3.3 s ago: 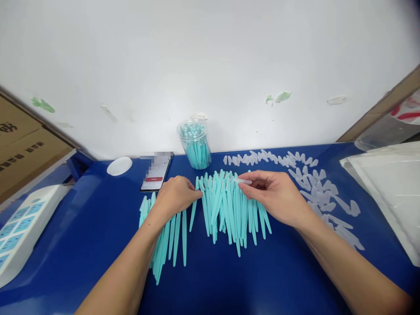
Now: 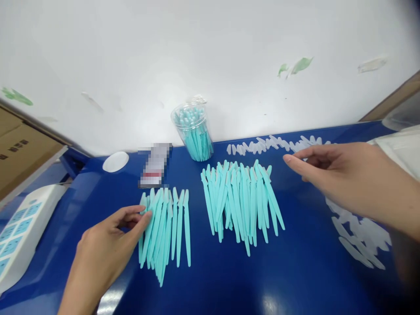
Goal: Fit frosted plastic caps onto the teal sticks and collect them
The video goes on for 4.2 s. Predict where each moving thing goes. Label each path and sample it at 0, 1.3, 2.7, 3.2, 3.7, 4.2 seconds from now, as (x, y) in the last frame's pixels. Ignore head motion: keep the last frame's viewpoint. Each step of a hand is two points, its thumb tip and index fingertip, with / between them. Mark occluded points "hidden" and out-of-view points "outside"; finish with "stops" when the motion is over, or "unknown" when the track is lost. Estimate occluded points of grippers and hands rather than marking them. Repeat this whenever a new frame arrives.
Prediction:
teal plastic stick: hidden (222, 206) hidden (202, 185) (199, 186) (197, 187)
frosted plastic cap: hidden (303, 175) (237, 182) (243, 178) (244, 179) (242, 184)
left hand: (147, 213)/(140, 215) (220, 198)/(210, 212) unknown

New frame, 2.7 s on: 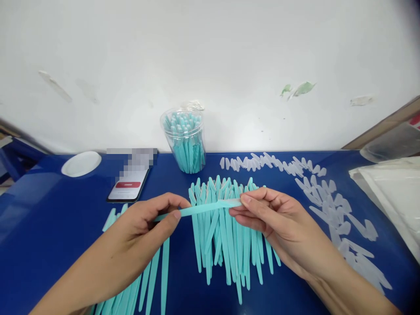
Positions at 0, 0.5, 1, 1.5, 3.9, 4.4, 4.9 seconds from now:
teal plastic stick: hidden (191, 209) (188, 209) (185, 210) (106, 252) hidden hidden
frosted plastic cap: (231, 203) (237, 199) (238, 201) (236, 205) (111, 220) stops
right hand: (243, 195)/(243, 202) (246, 190)/(244, 197) (246, 193)/(243, 197) (240, 199)/(239, 202) (308, 197)/(314, 204) unknown

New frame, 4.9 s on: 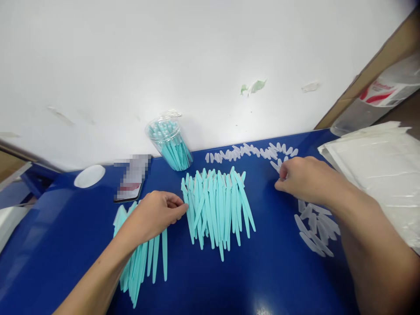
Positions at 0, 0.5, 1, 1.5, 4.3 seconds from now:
teal plastic stick: (188, 212) (184, 212) (168, 194) (173, 192) (113, 251)
frosted plastic cap: hidden (245, 179) (201, 186) (203, 183) (116, 220)
left hand: (188, 209)/(183, 214) (186, 205)/(179, 211) (172, 198)/(185, 182) (171, 197)/(183, 190) (203, 215)/(194, 224)
right hand: (282, 183)/(285, 184) (245, 180)/(246, 182) (209, 185)/(214, 182) (211, 187)/(217, 183) (300, 234)/(307, 228)

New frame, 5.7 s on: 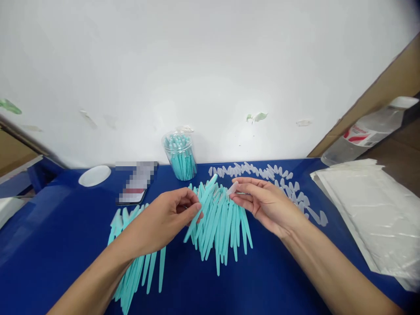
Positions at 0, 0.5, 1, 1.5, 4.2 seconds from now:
teal plastic stick: (200, 208) (184, 204) (180, 204) (180, 206) (112, 251)
frosted plastic cap: (232, 189) (222, 197) (220, 197) (220, 199) (119, 220)
left hand: (204, 204)/(199, 215) (180, 205)/(181, 207) (179, 207)/(177, 203) (175, 209)/(175, 202) (203, 219)/(197, 230)
right hand: (232, 183)/(233, 181) (225, 191)/(226, 193) (225, 194)/(226, 195) (224, 193)/(224, 195) (283, 260)/(285, 263)

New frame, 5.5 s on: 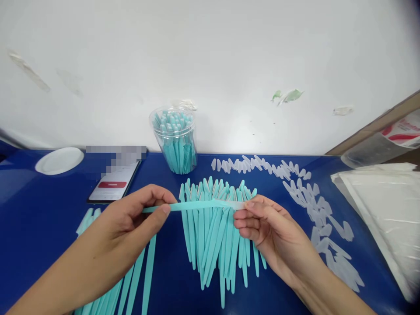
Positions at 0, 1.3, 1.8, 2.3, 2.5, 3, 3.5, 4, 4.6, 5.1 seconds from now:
frosted plastic cap: (234, 206) (83, 225) (84, 224) (84, 224) (84, 224) (84, 224) hidden hidden hidden hidden
teal plastic stick: hidden hidden hidden (220, 231) (220, 233) (196, 223) (202, 227) (198, 216) (182, 214) (199, 224)
frosted plastic cap: hidden hidden hidden hidden (324, 295) (251, 222) (221, 220) (225, 204) (231, 210) (225, 216)

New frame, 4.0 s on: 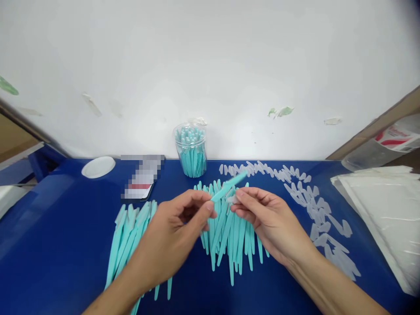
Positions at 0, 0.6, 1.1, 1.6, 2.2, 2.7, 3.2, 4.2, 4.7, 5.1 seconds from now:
teal plastic stick: (213, 199) (199, 204) (212, 211) (103, 251) (102, 262) (101, 270) stops
frosted plastic cap: (232, 199) (237, 204) (232, 209) (116, 212) (115, 222) (109, 223) stops
teal plastic stick: hidden hidden hidden hidden hidden hidden (224, 218) (201, 204) (209, 212) (206, 203)
left hand: (210, 204)/(210, 207) (194, 208)/(191, 207) (213, 216)/(211, 215) (112, 243)/(98, 246) (110, 248)/(102, 248) (221, 222)/(213, 224) (223, 217)/(217, 228) (197, 206)/(196, 204) (209, 210)/(207, 210) (200, 208)/(206, 201)
right hand: (235, 192)/(234, 196) (241, 200)/(240, 204) (236, 203)/(236, 207) (256, 195)/(252, 199) (281, 199)/(282, 204) (304, 226)/(320, 236) unknown

